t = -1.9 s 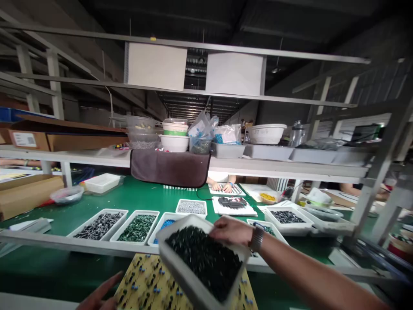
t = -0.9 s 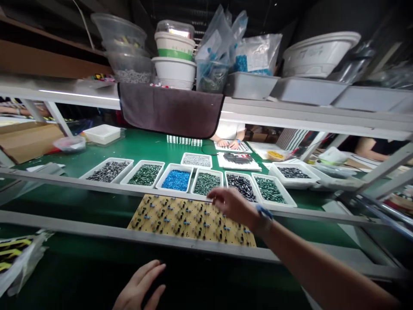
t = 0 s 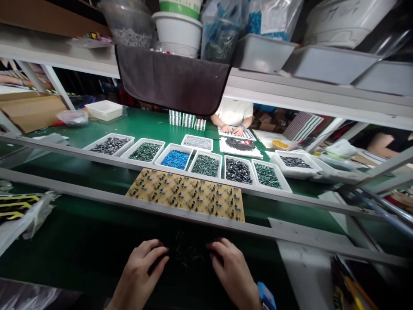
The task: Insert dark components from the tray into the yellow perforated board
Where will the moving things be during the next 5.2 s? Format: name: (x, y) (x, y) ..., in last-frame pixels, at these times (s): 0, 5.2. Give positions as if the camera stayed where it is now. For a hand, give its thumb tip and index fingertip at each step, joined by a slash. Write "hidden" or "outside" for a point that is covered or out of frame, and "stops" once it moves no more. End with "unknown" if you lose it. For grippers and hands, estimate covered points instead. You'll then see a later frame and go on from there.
right hand: (216, 255)/(206, 251) (246, 201)/(241, 201)

